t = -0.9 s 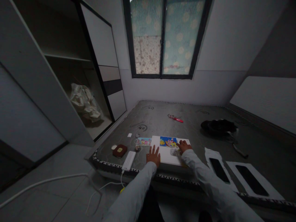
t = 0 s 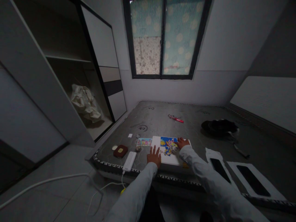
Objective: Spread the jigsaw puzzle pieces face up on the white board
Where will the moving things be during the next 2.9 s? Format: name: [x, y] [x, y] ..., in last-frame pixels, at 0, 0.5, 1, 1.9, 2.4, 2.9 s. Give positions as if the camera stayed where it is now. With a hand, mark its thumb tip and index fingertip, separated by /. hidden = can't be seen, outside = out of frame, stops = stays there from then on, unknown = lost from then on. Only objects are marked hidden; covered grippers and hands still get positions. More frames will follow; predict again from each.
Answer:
clear plastic jar: [176, 147] hidden hidden [195, 156] [185, 164] [174, 173]
left hand: [159, 155]/[159, 147] [159, 155]/[159, 147] [159, 155]/[159, 147] [159, 155]/[159, 147] [147, 160]/[145, 154] [138, 175]/[140, 165]

